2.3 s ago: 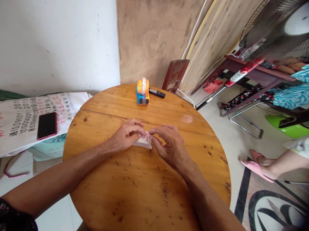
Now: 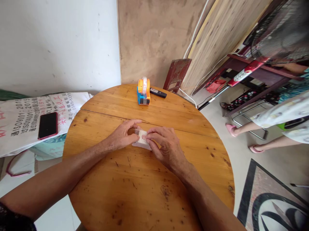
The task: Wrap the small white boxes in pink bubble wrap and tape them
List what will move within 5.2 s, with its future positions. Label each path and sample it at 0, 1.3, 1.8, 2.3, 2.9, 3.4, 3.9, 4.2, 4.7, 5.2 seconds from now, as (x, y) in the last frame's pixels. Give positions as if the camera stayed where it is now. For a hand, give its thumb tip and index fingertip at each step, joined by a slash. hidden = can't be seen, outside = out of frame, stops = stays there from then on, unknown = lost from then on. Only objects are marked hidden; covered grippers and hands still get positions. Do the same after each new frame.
small white box with red logo: (142, 138) (143, 139) (147, 146) (147, 152) (144, 154) (143, 158) (144, 147) (143, 139) stops
pink bubble wrap sheet: (142, 140) (142, 140) (147, 144) (150, 143) (147, 143) (148, 145) (149, 136) (150, 134) (145, 132) (147, 131)
left hand: (137, 137)/(141, 122) (139, 136)/(140, 124) (144, 153)/(149, 123) (148, 156)/(150, 124) (140, 142)/(146, 130) (136, 134)/(144, 123) (141, 131)/(135, 114) (138, 135)/(138, 119) (127, 122)/(127, 119) (133, 122)/(134, 118)
right hand: (148, 138)/(145, 140) (149, 138)/(147, 140) (160, 132)/(159, 136) (170, 121)/(168, 125) (159, 133)/(161, 140) (160, 127)/(163, 137) (162, 124)/(162, 130) (159, 128)/(162, 134) (166, 125)/(168, 133) (165, 124)/(163, 130)

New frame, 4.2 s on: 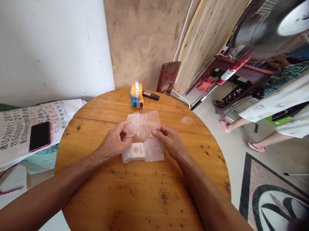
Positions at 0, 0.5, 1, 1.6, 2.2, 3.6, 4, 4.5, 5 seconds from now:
pink bubble wrap sheet: (143, 137) (139, 135) (141, 134) (138, 134) (135, 146) (132, 145) (132, 142) (135, 145) (138, 148)
left hand: (132, 139)/(131, 123) (120, 127)/(120, 123) (126, 126)/(128, 122) (121, 121)/(122, 117) (126, 146)/(122, 151) (137, 169)/(144, 137) (132, 167)/(142, 134) (134, 173)/(142, 140) (138, 178)/(147, 146)
right hand: (152, 131)/(155, 136) (159, 127)/(162, 134) (158, 126)/(157, 132) (161, 125)/(161, 131) (151, 160)/(157, 170) (157, 163)/(150, 159) (150, 135)/(150, 133) (151, 139)/(152, 132) (158, 147)/(157, 139)

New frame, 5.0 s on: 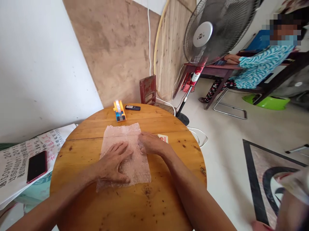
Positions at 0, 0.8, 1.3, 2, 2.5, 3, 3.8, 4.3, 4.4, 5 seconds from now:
small white box with red logo: (163, 139) (163, 139) (163, 139) (156, 139) (126, 150) stops
left hand: (126, 181)/(132, 151) (122, 167)/(125, 151) (123, 171)/(126, 149) (125, 171)/(126, 141) (115, 159)/(122, 135) (114, 159)/(124, 138) (114, 159)/(124, 142) (117, 160)/(126, 139) (123, 158)/(126, 139) (123, 157)/(127, 145)
right hand: (141, 150)/(140, 143) (141, 148)/(140, 147) (144, 148)/(141, 146) (156, 143)/(153, 133) (129, 157)/(124, 140) (130, 156)/(125, 142) (130, 156)/(129, 149) (129, 149)/(126, 137) (133, 138)/(133, 126) (135, 140)/(135, 130)

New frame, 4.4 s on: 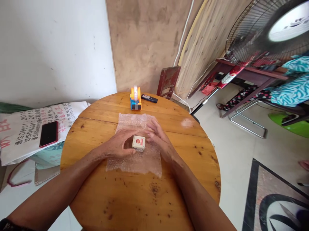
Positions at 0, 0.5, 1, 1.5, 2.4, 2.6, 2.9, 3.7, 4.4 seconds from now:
pink bubble wrap sheet: (135, 146) (136, 145) (136, 145) (139, 147) (142, 135) (141, 135) (143, 138) (141, 136) (141, 134)
left hand: (135, 150)/(141, 131) (134, 149)/(140, 138) (133, 149)/(140, 139) (125, 172)/(130, 160) (138, 141)/(133, 141) (138, 141)/(133, 143) (137, 143)/(133, 145) (138, 143)/(136, 140) (127, 141)/(129, 134)
right hand: (150, 133)/(151, 119) (150, 134)/(151, 123) (149, 138)/(148, 129) (144, 148)/(142, 136) (145, 147)/(145, 139) (145, 143)/(147, 145) (144, 144)/(147, 146) (148, 144)/(144, 142) (137, 151)/(137, 146)

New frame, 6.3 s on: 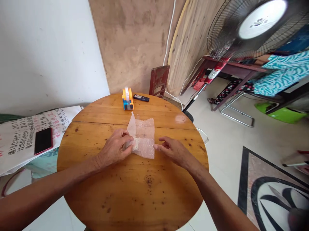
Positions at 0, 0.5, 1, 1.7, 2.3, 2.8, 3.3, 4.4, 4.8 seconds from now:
pink bubble wrap sheet: (142, 137) (138, 136) (134, 132) (133, 132) (133, 133) (133, 134) (134, 134) (135, 137) (135, 136)
left hand: (130, 144)/(133, 142) (131, 146)/(134, 145) (133, 145)/(136, 144) (132, 144)/(133, 131) unknown
right hand: (155, 144)/(157, 142) (148, 144)/(152, 131) (139, 140)/(140, 128) (137, 151)/(133, 133) unknown

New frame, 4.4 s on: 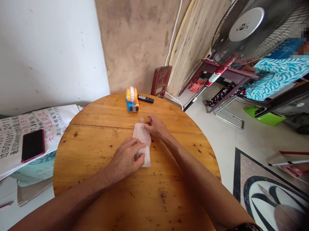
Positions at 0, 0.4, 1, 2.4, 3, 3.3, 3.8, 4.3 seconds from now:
small white box with red logo: (143, 155) (143, 156) (144, 156) (142, 161) (141, 161) (138, 159) (137, 153) (137, 154)
pink bubble wrap sheet: (142, 143) (143, 143) (142, 141) (142, 159) (141, 155) (138, 153) (137, 148) (137, 148)
left hand: (141, 153)/(147, 149) (141, 153)/(146, 148) (141, 153)/(147, 151) (132, 167)/(141, 153) (141, 154)/(140, 153) (138, 150)/(138, 150) (138, 146)/(138, 144) (138, 147)/(140, 144)
right hand: (143, 126)/(146, 117) (142, 127)/(145, 127) (139, 124)/(141, 114) (146, 169)/(139, 166) (141, 150)/(141, 143) (145, 154)/(144, 136) (145, 152)/(150, 134) (143, 152)/(139, 144)

